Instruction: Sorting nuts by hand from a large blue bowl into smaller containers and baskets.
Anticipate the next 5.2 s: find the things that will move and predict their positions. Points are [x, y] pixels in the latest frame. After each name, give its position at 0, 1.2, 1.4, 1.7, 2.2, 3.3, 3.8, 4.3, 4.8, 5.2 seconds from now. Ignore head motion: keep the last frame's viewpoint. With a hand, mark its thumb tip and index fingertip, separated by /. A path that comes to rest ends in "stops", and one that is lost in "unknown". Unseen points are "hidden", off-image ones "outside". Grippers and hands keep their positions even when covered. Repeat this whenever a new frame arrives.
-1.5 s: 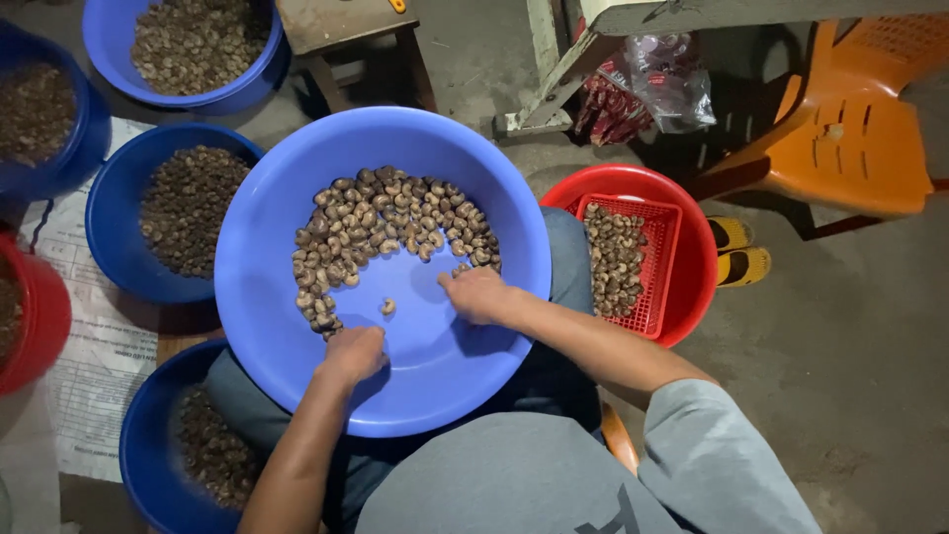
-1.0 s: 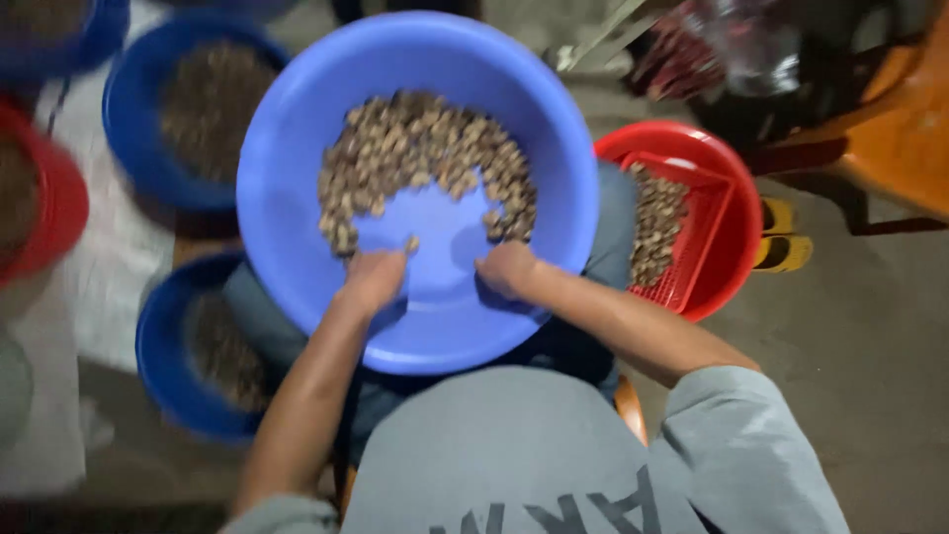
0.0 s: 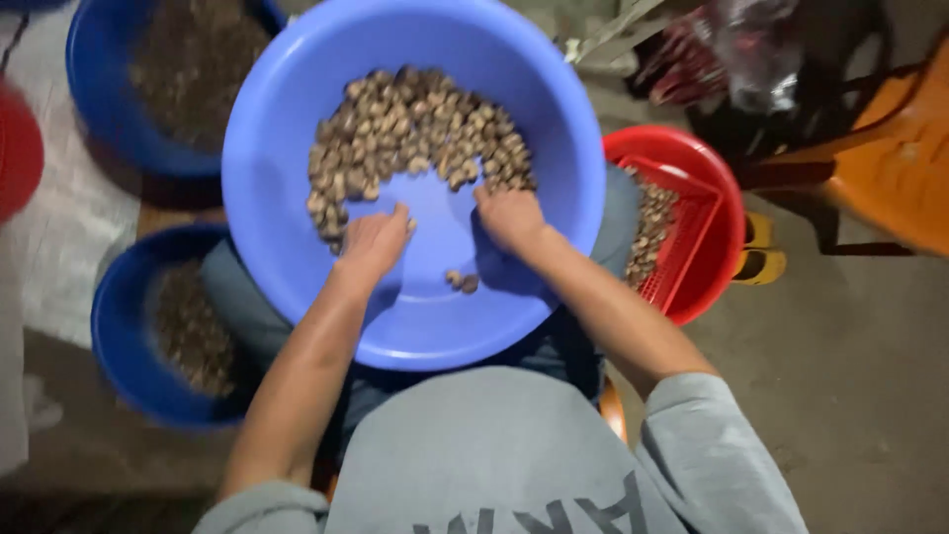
handful of cashew nuts: hidden [381, 214] [385, 217] [423, 219] [483, 224] [469, 215] [427, 233] [431, 226] [694, 209] hidden
left hand: [404, 233]/[397, 210] [389, 179]/[393, 202] [397, 186]/[401, 203] [412, 227]/[421, 225] [449, 295]/[458, 279] [421, 274]/[431, 251] [441, 200]/[427, 192] [447, 223]/[436, 208] [381, 250]/[371, 225] [332, 251]/[327, 227]
right hand: [491, 202]/[488, 198] [458, 290]/[456, 268] [462, 288]/[457, 274] [455, 289]/[458, 280] [469, 201]/[471, 212] [458, 185]/[452, 198] [428, 181]/[407, 212] [428, 181]/[409, 203] [734, 189]/[694, 186] [701, 232]/[678, 208]

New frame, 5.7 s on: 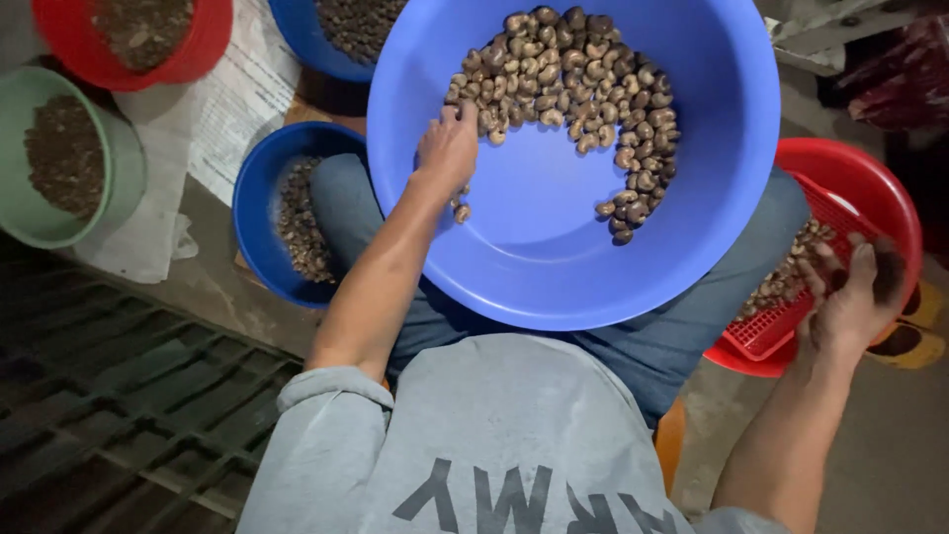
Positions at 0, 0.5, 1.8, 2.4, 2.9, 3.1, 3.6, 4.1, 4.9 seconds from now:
left hand: [460, 138]/[468, 112] [467, 139]/[471, 133] [465, 172]/[464, 148] [466, 170]/[465, 152] [494, 158]/[497, 151] [491, 124]/[505, 129] [480, 182]/[466, 163] [472, 189]/[464, 175] [516, 169]/[505, 173]
right hand: [869, 252]/[880, 242] [649, 193]/[636, 161] [520, 168]/[518, 173] [522, 188]/[526, 159] [510, 193]/[526, 173] [534, 141]/[531, 156] [532, 149]/[545, 166] [538, 176]/[552, 161] [548, 129]/[534, 138]

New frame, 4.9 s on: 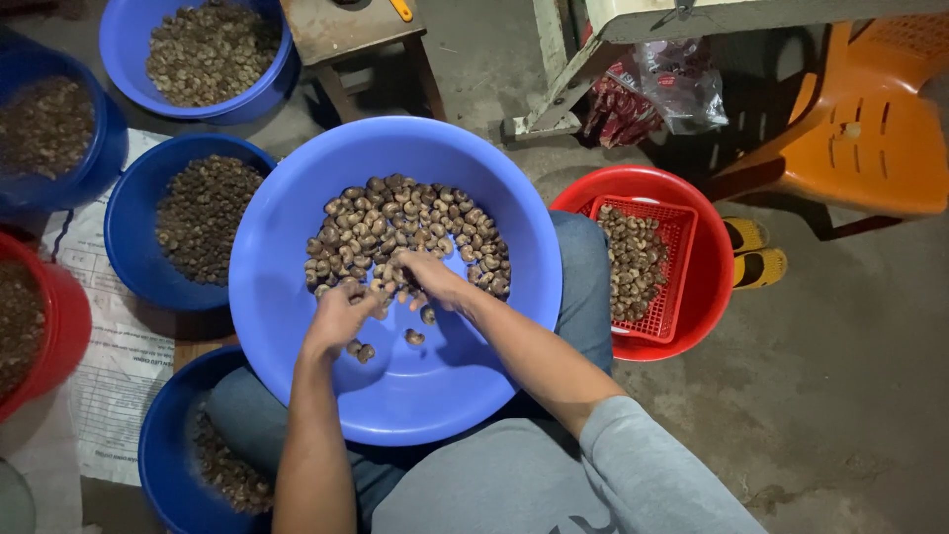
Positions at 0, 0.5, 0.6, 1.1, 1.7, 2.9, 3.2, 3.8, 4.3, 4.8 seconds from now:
left hand: [380, 302]/[376, 308] [323, 262]/[329, 267] [326, 263]/[331, 270] [363, 311]/[355, 315] [369, 362]/[361, 354] [321, 262]/[333, 271] [326, 258]/[337, 274] [337, 259]/[341, 270] [363, 286]/[356, 281] [364, 308]/[353, 299]
right hand: [392, 260]/[388, 270] [387, 349]/[381, 329] [390, 347]/[379, 326] [419, 342]/[402, 322] [390, 269]/[391, 277] [377, 331]/[379, 323] [376, 358]/[376, 342] [387, 307]/[385, 304] [426, 243]/[441, 252] [433, 295]/[431, 275]

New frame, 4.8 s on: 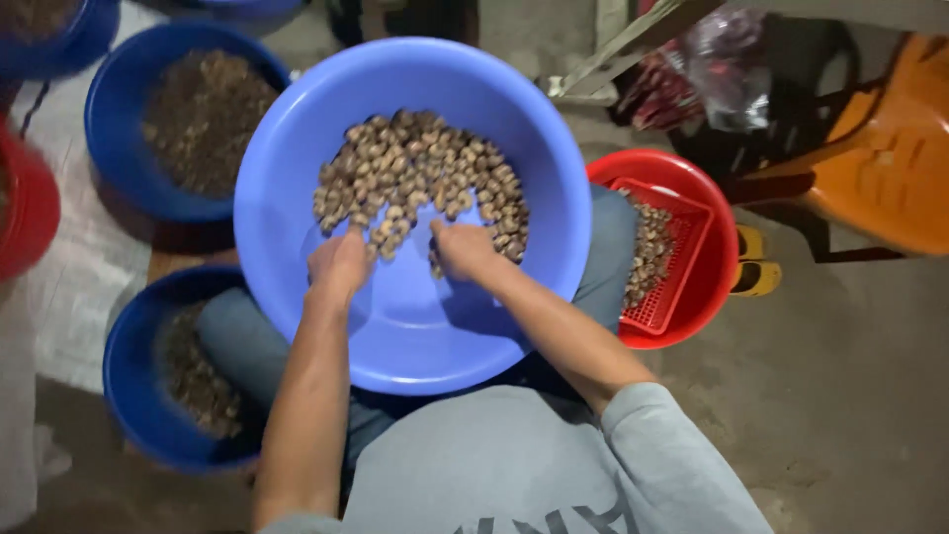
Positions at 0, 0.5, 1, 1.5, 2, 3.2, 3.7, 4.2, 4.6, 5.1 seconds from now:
handful of cashew nuts: hidden hidden hidden [407, 254] [400, 237] [695, 221] hidden hidden hidden hidden
left hand: [368, 256]/[356, 244] [368, 259]/[353, 241] [366, 252]/[352, 245] [379, 222]/[374, 208] [398, 236]/[401, 223] [376, 226]/[377, 216] [350, 239]/[345, 223] [349, 270]/[349, 267] [371, 264]/[367, 254] [377, 282]/[373, 280]
right hand: [441, 253]/[441, 232] [429, 258]/[440, 242] [434, 258]/[438, 240] [395, 230]/[403, 249] [408, 197]/[386, 220] [721, 199]/[703, 201] [682, 226]/[700, 214] [570, 214]/[587, 183] [565, 215]/[578, 189] [485, 255]/[476, 231]

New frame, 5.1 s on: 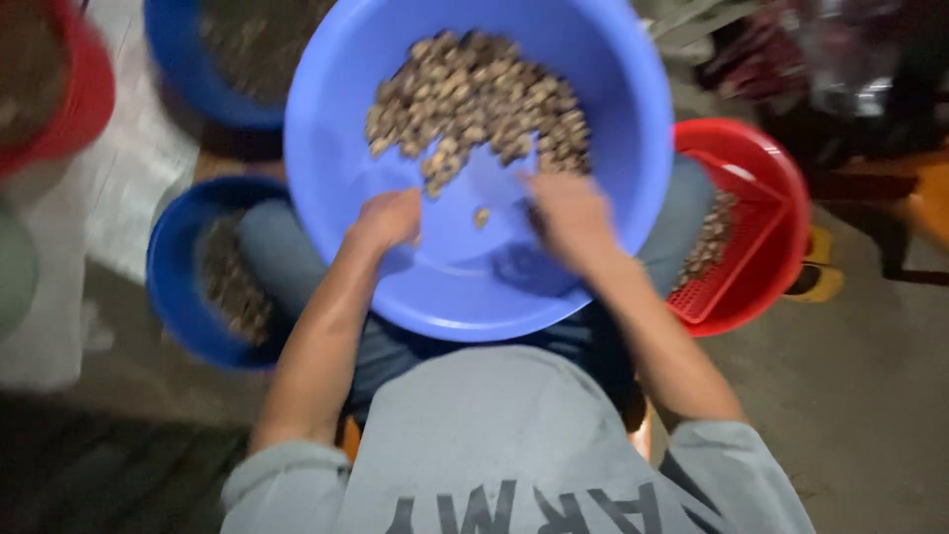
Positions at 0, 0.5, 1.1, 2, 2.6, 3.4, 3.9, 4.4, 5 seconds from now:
left hand: [413, 224]/[410, 221] [419, 240]/[407, 236] [434, 147]/[437, 168] [418, 129]/[416, 122] [420, 119]/[428, 66] [430, 187]/[419, 188] [441, 156]/[441, 165] [420, 138]/[416, 156] [438, 179]/[418, 172]
right hand: [534, 213]/[529, 186] [481, 222]/[465, 212] [514, 141]/[505, 144] [507, 158]/[498, 152] [499, 184]/[495, 177] [492, 201]/[495, 188] [495, 163]/[498, 157] [491, 184]/[486, 176] [496, 124]/[496, 141]

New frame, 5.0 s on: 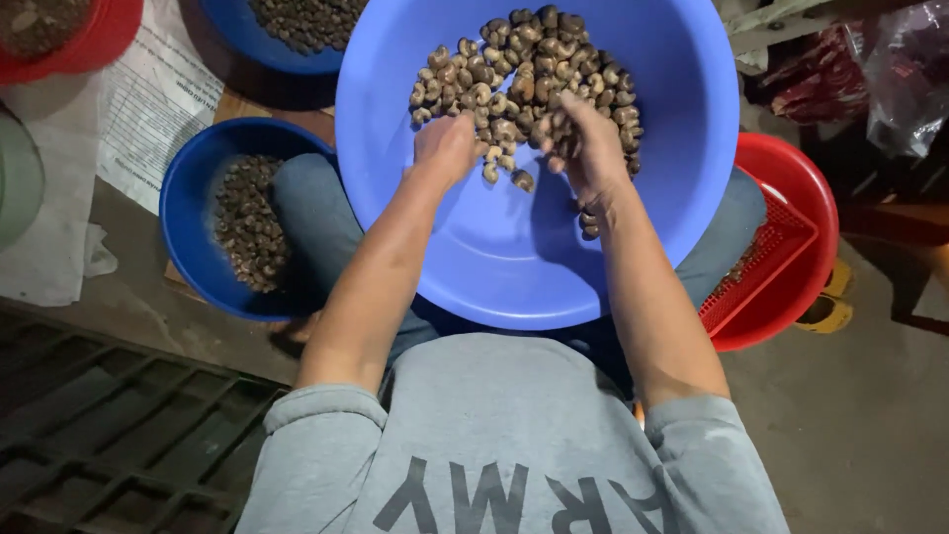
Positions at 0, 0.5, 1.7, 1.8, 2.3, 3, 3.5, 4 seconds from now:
handful of cashew nuts: [562, 135] hidden hidden hidden [546, 150] [676, 161] [750, 282] hidden
left hand: [482, 149]/[462, 139] [490, 90]/[489, 93] [486, 158]/[482, 140] [483, 158]/[480, 141] [561, 127]/[550, 114] [510, 119]/[505, 76] [572, 147]/[586, 98] [463, 140]/[463, 122]
right hand: [567, 99]/[561, 119] [521, 164]/[513, 148] [528, 196]/[523, 171] [522, 196]/[524, 173] [565, 104]/[535, 128] [734, 124]/[682, 122] [795, 279]/[769, 271] [796, 263]/[796, 253]

